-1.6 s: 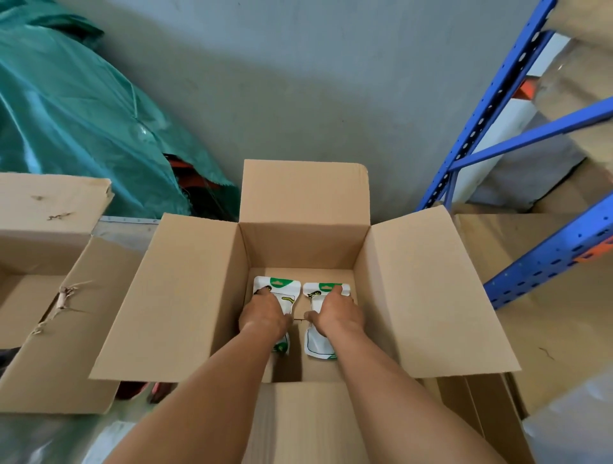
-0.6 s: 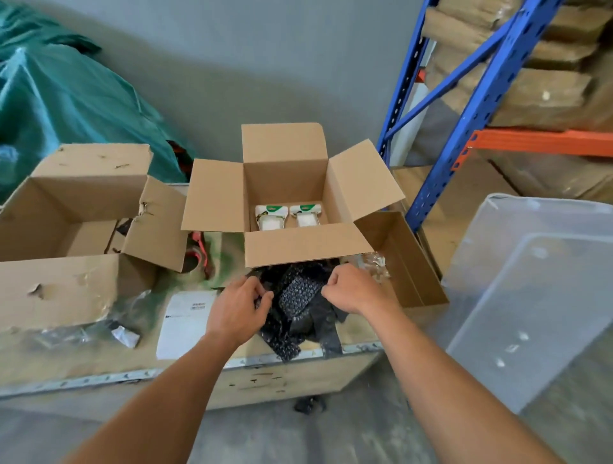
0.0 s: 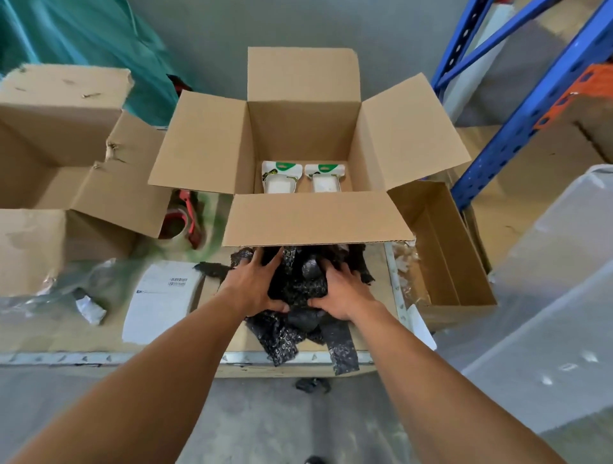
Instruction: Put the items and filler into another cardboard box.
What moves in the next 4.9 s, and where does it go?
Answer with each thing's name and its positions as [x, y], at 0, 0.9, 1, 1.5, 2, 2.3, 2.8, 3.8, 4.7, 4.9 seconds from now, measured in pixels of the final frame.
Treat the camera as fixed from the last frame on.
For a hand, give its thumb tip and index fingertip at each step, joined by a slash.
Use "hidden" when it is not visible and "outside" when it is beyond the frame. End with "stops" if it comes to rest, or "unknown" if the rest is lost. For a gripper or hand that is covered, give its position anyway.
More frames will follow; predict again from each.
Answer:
large bunch of black bubble wrap: [302, 298] [307, 299] [306, 300] [346, 312] [389, 147] [338, 46] [306, 157] [300, 162] [295, 160] [308, 162]
left hand: [288, 310]/[280, 248] [286, 299]/[281, 262] [287, 296]/[283, 260] [331, 295]/[334, 256] [389, 78]/[390, 34] [327, 1]/outside [291, 134]/[289, 113] [274, 147]/[277, 120] [245, 164]/[235, 148] [262, 179]/[256, 167]
right hand: [307, 303]/[320, 255] [315, 291]/[326, 256] [316, 289]/[328, 255] [363, 299]/[370, 267] [425, 57]/[432, 62] outside [312, 138]/[319, 125] [324, 146]/[325, 129] [321, 134]/[324, 130] [331, 171]/[340, 167]

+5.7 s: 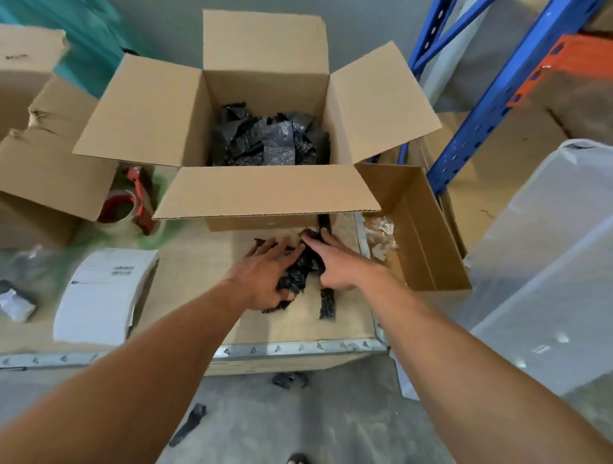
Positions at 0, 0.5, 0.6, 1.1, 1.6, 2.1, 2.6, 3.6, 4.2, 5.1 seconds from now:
large bunch of black bubble wrap: [270, 140] [270, 140] [270, 140] [270, 140] [270, 140] [270, 140] [255, 138] [268, 156] [269, 154] [271, 166]
small bunch of black bubble wrap strips: [303, 270] [300, 286] [298, 289] [257, 133] [270, 62] [264, 114] [260, 122] hidden hidden hidden
left hand: [294, 294]/[302, 242] [273, 285]/[295, 276] [266, 289]/[292, 276] [183, 132]/[244, 107] [250, 81]/[258, 46] [243, 123]/[249, 102] [253, 128]/[252, 97] [264, 128]/[255, 130] [265, 135]/[254, 132] [263, 185]/[253, 147]
right hand: [328, 281]/[303, 236] [320, 295]/[306, 270] [316, 302]/[306, 268] [261, 141]/[275, 105] [276, 60]/[277, 61] [274, 107]/[271, 97] [265, 121]/[268, 104] [267, 129]/[281, 113] [261, 127]/[280, 114] [287, 194]/[279, 146]

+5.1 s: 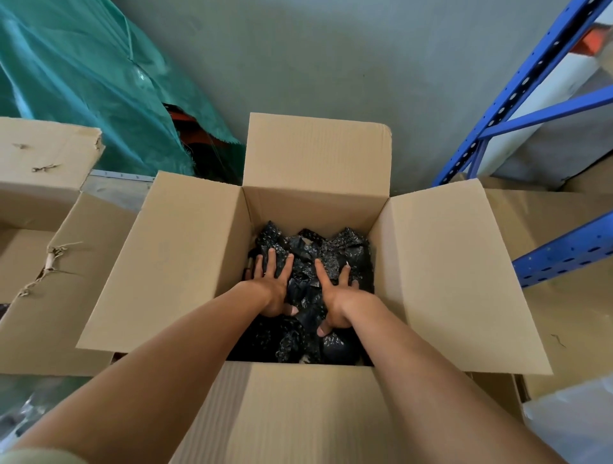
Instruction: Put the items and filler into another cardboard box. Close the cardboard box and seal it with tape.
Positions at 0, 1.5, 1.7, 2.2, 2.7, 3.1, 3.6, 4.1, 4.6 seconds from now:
plain brown cardboard box: [311, 287] [308, 297] [308, 304] [308, 312] [314, 289] [314, 285] [313, 298] [313, 319] [316, 301]
large bunch of black bubble wrap: [306, 297] [302, 332] [302, 332] [302, 332] hidden hidden hidden hidden hidden
left hand: [295, 310]/[288, 255] [162, 322]/[113, 279] [134, 325]/[102, 310] [222, 309]/[229, 283] [260, 320]/[225, 264] [259, 317]/[220, 258] [258, 317]/[217, 259] [188, 364]/[219, 307] [222, 343]/[229, 337]
right hand: [322, 332]/[318, 261] [468, 354]/[518, 294] [500, 339]/[531, 292] [384, 322]/[378, 297] [363, 286]/[385, 234] [361, 214]/[400, 171] [394, 191]/[376, 202] [360, 277]/[368, 239] [376, 248]/[375, 243]

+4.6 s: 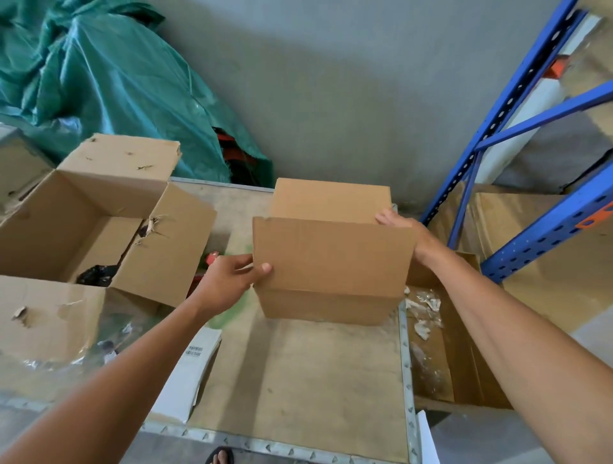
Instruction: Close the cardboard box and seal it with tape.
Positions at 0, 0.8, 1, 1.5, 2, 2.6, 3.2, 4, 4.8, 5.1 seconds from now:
red tape dispenser with clear tape: [204, 270] [204, 270] [204, 270] [204, 270] [204, 270] [206, 284] [211, 266] [337, 196] [326, 213] [305, 203]
worn cardboard box with torn flaps: [101, 244] [101, 244] [101, 244] [101, 244] [77, 241] [78, 240] [55, 241] [86, 224] stops
left hand: [271, 265]/[275, 265] [289, 245]/[280, 212] [289, 244]/[282, 215] [267, 233]/[260, 204] [134, 273]/[136, 228] [140, 270]/[135, 228] [138, 271]/[133, 226] [288, 237]/[276, 197] [272, 244]/[274, 213] [273, 242]/[273, 212]
right hand: [374, 213]/[376, 217] [358, 242]/[365, 215] [349, 237]/[361, 215] [315, 229]/[325, 206] [202, 253]/[198, 228] [213, 284]/[220, 284] [214, 254]/[219, 254] [344, 193]/[336, 175] [325, 213]/[324, 190] [307, 209]/[301, 185]

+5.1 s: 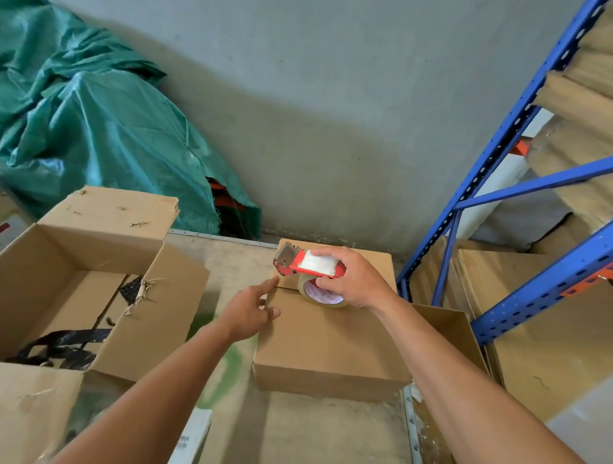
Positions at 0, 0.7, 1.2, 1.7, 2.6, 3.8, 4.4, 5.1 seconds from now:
left hand: [277, 311]/[276, 277] [271, 262]/[282, 269] [278, 274]/[291, 269] [285, 280]/[284, 267] [275, 278]/[287, 268] [276, 274]/[272, 262] [279, 263]/[283, 250] [270, 254]/[277, 254]
right hand: [317, 280]/[311, 255] [318, 284]/[307, 262] [320, 283]/[312, 259] [322, 283]/[314, 259] [321, 284]/[311, 260] [327, 281]/[308, 261] [311, 284]/[303, 261] [313, 278]/[293, 247]

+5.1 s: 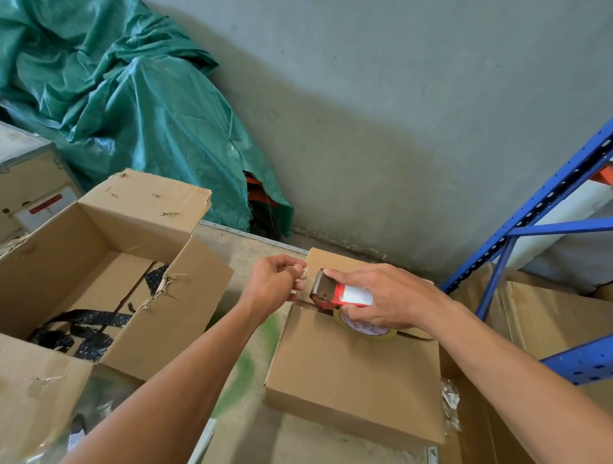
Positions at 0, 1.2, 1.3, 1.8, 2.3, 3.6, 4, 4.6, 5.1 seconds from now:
red tape dispenser with clear tape: [351, 301] [363, 308] [366, 311] [363, 311] [361, 311] [380, 315] [414, 322] [430, 335] [430, 334]
left hand: [298, 265]/[306, 266] [283, 279]/[286, 283] [286, 284]/[288, 287] [289, 293]/[291, 296] [281, 308]/[275, 302] [314, 318]/[295, 286] [312, 319]/[295, 288] [342, 333]/[330, 297] [344, 328]/[326, 292]
right hand: [343, 301]/[324, 262] [358, 306]/[332, 279] [362, 309]/[334, 284] [359, 309]/[329, 287] [357, 311]/[328, 287] [376, 312]/[344, 292] [410, 319]/[378, 296] [424, 329]/[392, 302] [425, 328]/[392, 302]

